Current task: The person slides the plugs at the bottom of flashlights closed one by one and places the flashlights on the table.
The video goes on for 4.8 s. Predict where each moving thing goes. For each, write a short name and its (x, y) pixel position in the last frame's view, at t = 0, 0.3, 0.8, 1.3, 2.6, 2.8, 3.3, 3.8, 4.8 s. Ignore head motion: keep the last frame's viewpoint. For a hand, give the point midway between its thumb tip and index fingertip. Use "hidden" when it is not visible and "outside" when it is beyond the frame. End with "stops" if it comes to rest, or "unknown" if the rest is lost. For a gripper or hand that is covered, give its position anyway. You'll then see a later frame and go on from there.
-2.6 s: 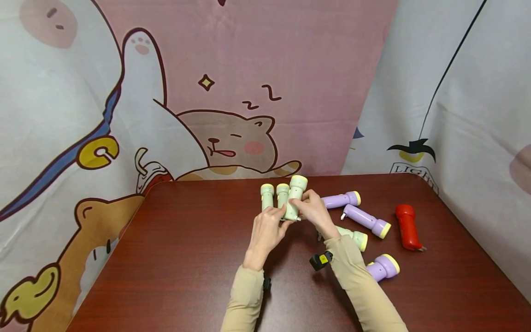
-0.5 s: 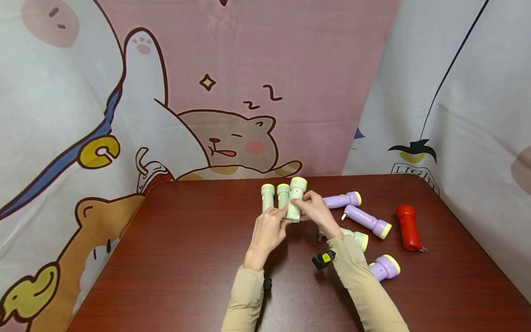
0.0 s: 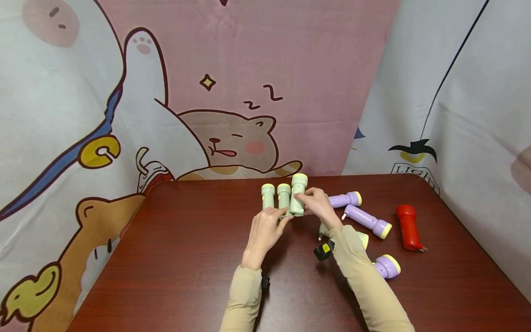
purple flashlight: (343, 200) (343, 200) (343, 200) (343, 200) (340, 200) (339, 198) (337, 194) (334, 193) (329, 187)
right hand: (300, 197) (300, 201) (302, 204) (302, 203) (341, 197) (339, 197) (337, 196) (337, 194) (331, 191)

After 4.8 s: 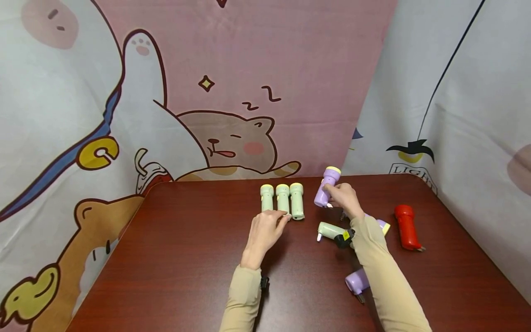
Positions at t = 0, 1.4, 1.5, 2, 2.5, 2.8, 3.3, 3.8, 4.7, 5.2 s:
purple flashlight: (328, 187) (301, 196) stops
right hand: (329, 191) (305, 199) (304, 200) (302, 202) stops

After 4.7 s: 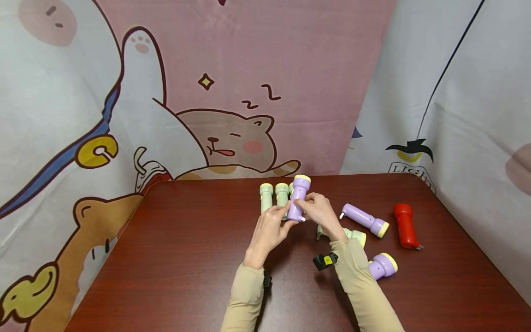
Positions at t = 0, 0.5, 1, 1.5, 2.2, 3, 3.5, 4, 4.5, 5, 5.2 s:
purple flashlight: (299, 197) (298, 198) (299, 198) (300, 198) (303, 194) (313, 195) (311, 199) stops
left hand: (297, 212) (296, 212) (295, 212) (294, 211) (297, 211) (279, 206) stops
right hand: (301, 203) (301, 203) (300, 203) (301, 202) (306, 197) (315, 197) (314, 201) (317, 201) (323, 203) (332, 214) (338, 220)

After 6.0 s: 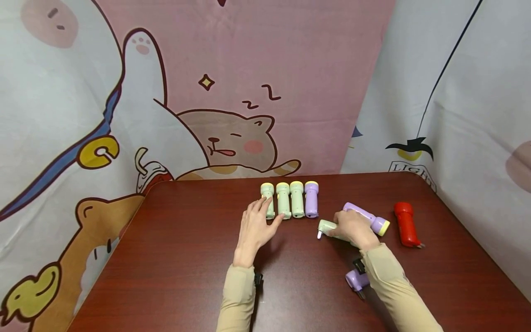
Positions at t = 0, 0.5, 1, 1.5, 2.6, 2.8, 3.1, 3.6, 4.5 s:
pale green flashlight: (341, 233) (341, 233) (340, 230) (335, 219) (316, 210) stops
left hand: (280, 206) (282, 206) (282, 207) (285, 207) (300, 212) stops
right hand: (337, 233) (338, 236) (337, 233) (330, 222) (314, 211) stops

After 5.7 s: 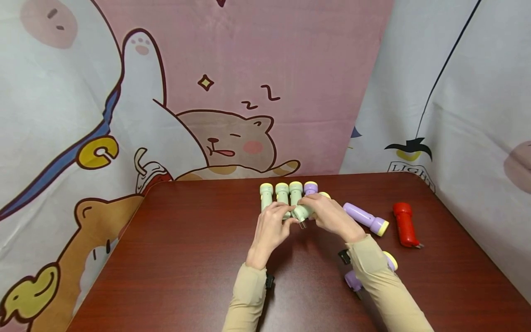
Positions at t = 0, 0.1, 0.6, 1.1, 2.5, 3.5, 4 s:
pale green flashlight: (311, 207) (311, 208) (308, 210) (308, 210) (327, 194) (328, 198) (328, 198)
right hand: (309, 211) (308, 212) (304, 214) (306, 214) (330, 200) (327, 201) (335, 199)

